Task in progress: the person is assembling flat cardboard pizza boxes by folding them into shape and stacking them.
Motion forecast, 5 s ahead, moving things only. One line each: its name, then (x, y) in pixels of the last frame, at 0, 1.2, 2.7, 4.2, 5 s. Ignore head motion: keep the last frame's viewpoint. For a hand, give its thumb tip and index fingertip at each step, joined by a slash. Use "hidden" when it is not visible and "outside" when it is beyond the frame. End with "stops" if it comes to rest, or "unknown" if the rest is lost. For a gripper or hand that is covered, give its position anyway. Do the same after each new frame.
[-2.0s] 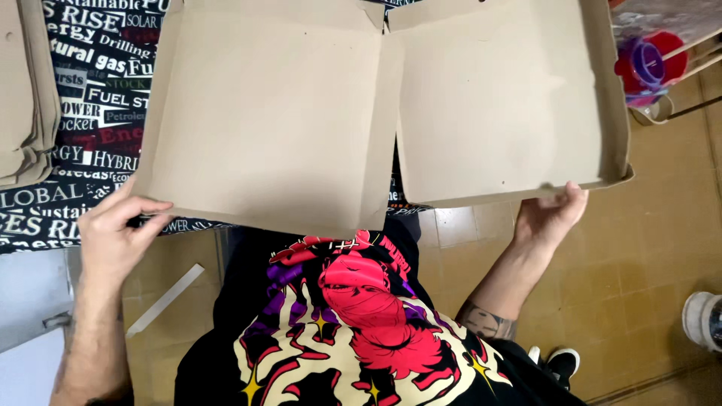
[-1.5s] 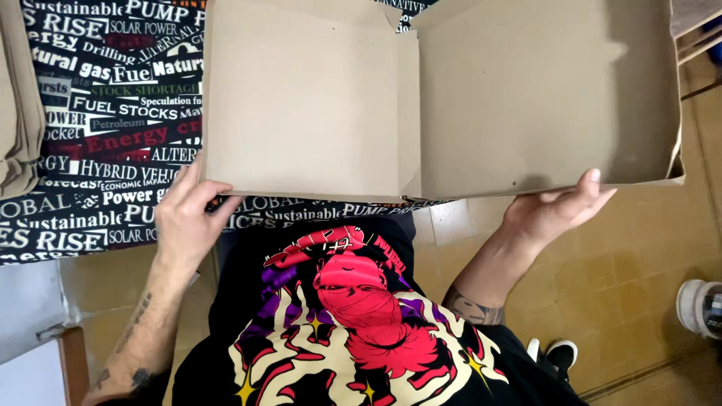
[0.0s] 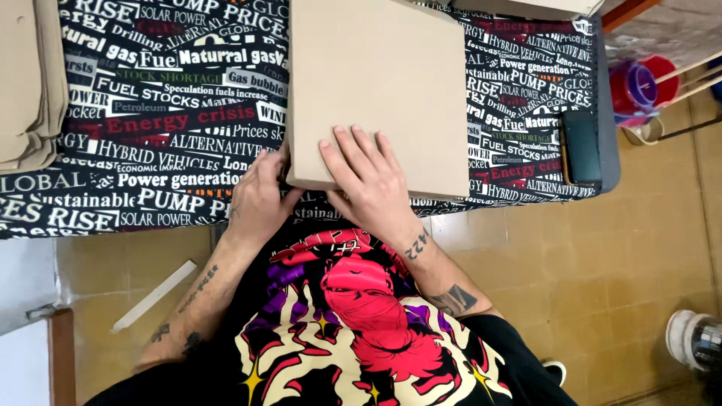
left hand: (307, 185)/(283, 158) (303, 173)/(290, 159) outside outside outside
right hand: (328, 181)/(320, 144) (347, 182)/(340, 138) (454, 130)/(463, 150) (460, 140)/(480, 113) (471, 149)/(490, 116)

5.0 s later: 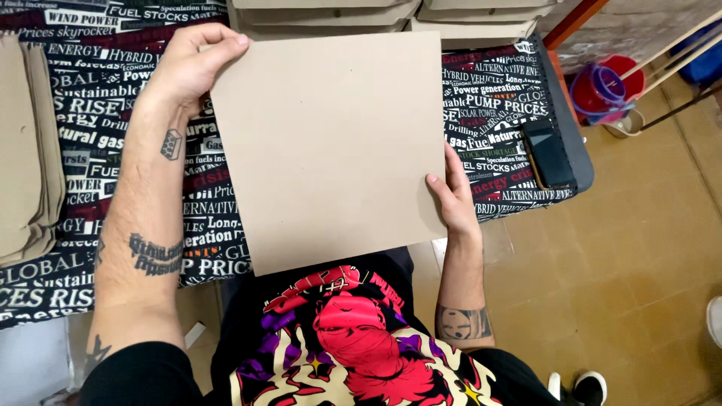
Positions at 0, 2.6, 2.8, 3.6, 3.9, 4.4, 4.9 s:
cardboard pizza box lid: (20, 147) hidden hidden outside outside (158, 218) (335, 200)
right hand: (432, 176)/(444, 144) (449, 164)/(463, 140) (452, 164)/(463, 142) (442, 169)/(453, 150) (441, 170)/(449, 152) (396, 200)/(399, 179) (385, 283)/(388, 276)

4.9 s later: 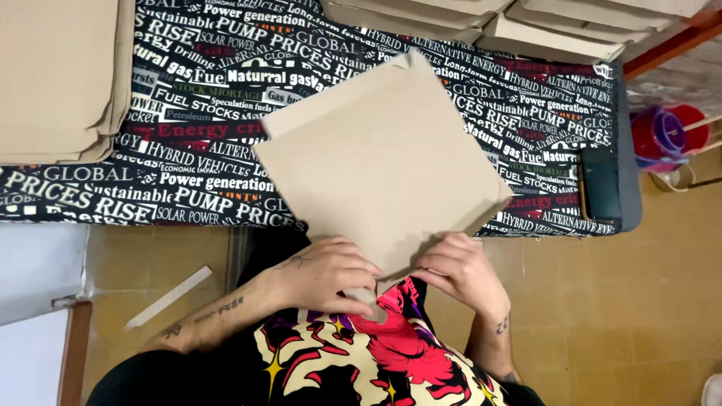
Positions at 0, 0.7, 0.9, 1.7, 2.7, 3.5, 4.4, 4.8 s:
cardboard pizza box lid: (384, 175) (428, 125) (429, 127) (371, 145) (372, 135) (367, 138) (475, 143) (480, 138)
cardboard pizza box base: (59, 77) (59, 77) (59, 77) (59, 77) (59, 77) (59, 77) (59, 77) outside
left hand: (374, 312)/(371, 287) (356, 207)/(351, 206) (368, 210)/(368, 195) (271, 185)/(265, 175) (268, 186)/(260, 177) (268, 187)/(260, 177) (293, 159)/(287, 129) (88, 120)/(86, 130)
right hand: (411, 270)/(415, 264) (386, 212)/(384, 209) (383, 214)/(381, 211) (490, 135)/(501, 130) (498, 92)/(474, 90) (488, 92)/(463, 87) (448, 225)/(444, 215) (451, 223)/(461, 203)

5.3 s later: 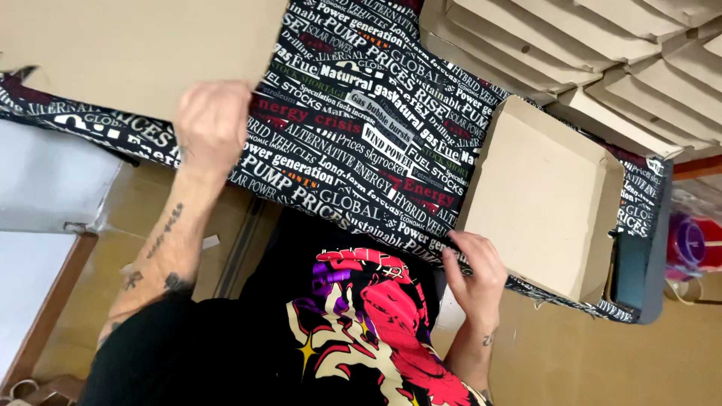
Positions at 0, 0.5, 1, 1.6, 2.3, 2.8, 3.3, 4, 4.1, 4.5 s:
cardboard pizza box lid: (541, 201) (545, 191) (545, 191) (545, 191) (545, 191) (545, 191) (560, 188) (564, 201) (570, 209) (625, 220)
cardboard pizza box base: (141, 54) (372, 146) (384, 129) (361, 125) (365, 127) (373, 125) (388, 126) (418, 137) (419, 136) (429, 148)
left hand: (246, 91)/(251, 97) (360, 262)/(360, 260) (306, 216)/(299, 212) (298, 193)/(302, 192) (223, 134)/(232, 108) (266, 154)/(268, 146) (286, 172)/(284, 159) (305, 189)/(302, 184) (306, 189)/(303, 184) (318, 198)/(316, 192)
right hand: (446, 247)/(449, 235) (398, 252)/(396, 245) (359, 213)/(364, 213) (334, 225)/(345, 218) (358, 225)/(360, 201) (387, 218)/(379, 211) (484, 250)/(486, 247) (573, 291)/(563, 299) (589, 306)/(579, 304) (630, 315)/(686, 320)

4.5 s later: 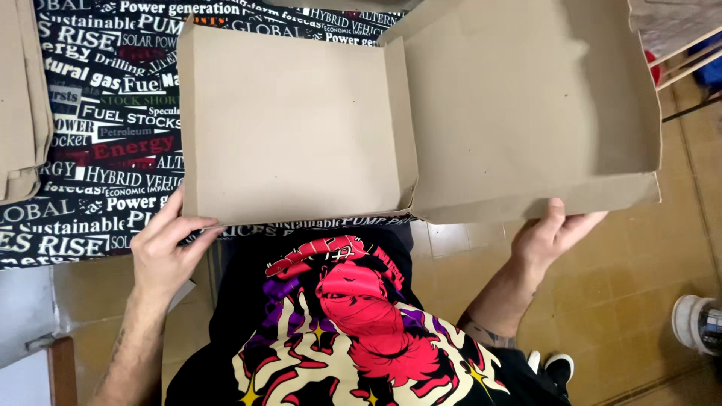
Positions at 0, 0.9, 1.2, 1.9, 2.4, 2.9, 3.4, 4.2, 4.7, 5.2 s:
cardboard pizza box lid: (525, 107) (480, 101) (378, 98) (348, 118) (350, 115) (359, 116) (367, 142) outside hidden hidden
cardboard pizza box base: (299, 124) (331, 125) (297, 129) (349, 126) (351, 123) (359, 123) (367, 148) outside hidden hidden
left hand: (219, 224)/(212, 220) (262, 216)/(252, 214) (293, 216)/(284, 203) (283, 211)/(251, 159) (291, 237)/(265, 169) (303, 215)/(291, 168) (295, 249)/(286, 211) outside unknown
right hand: (556, 200)/(604, 182) (447, 184)/(473, 188) (376, 176)/(393, 156) (328, 209)/(317, 188) (323, 229)/(325, 183) (440, 186)/(454, 169) (461, 216)/(466, 192) outside (443, 91)/(456, 50) (381, 166)/(384, 141)

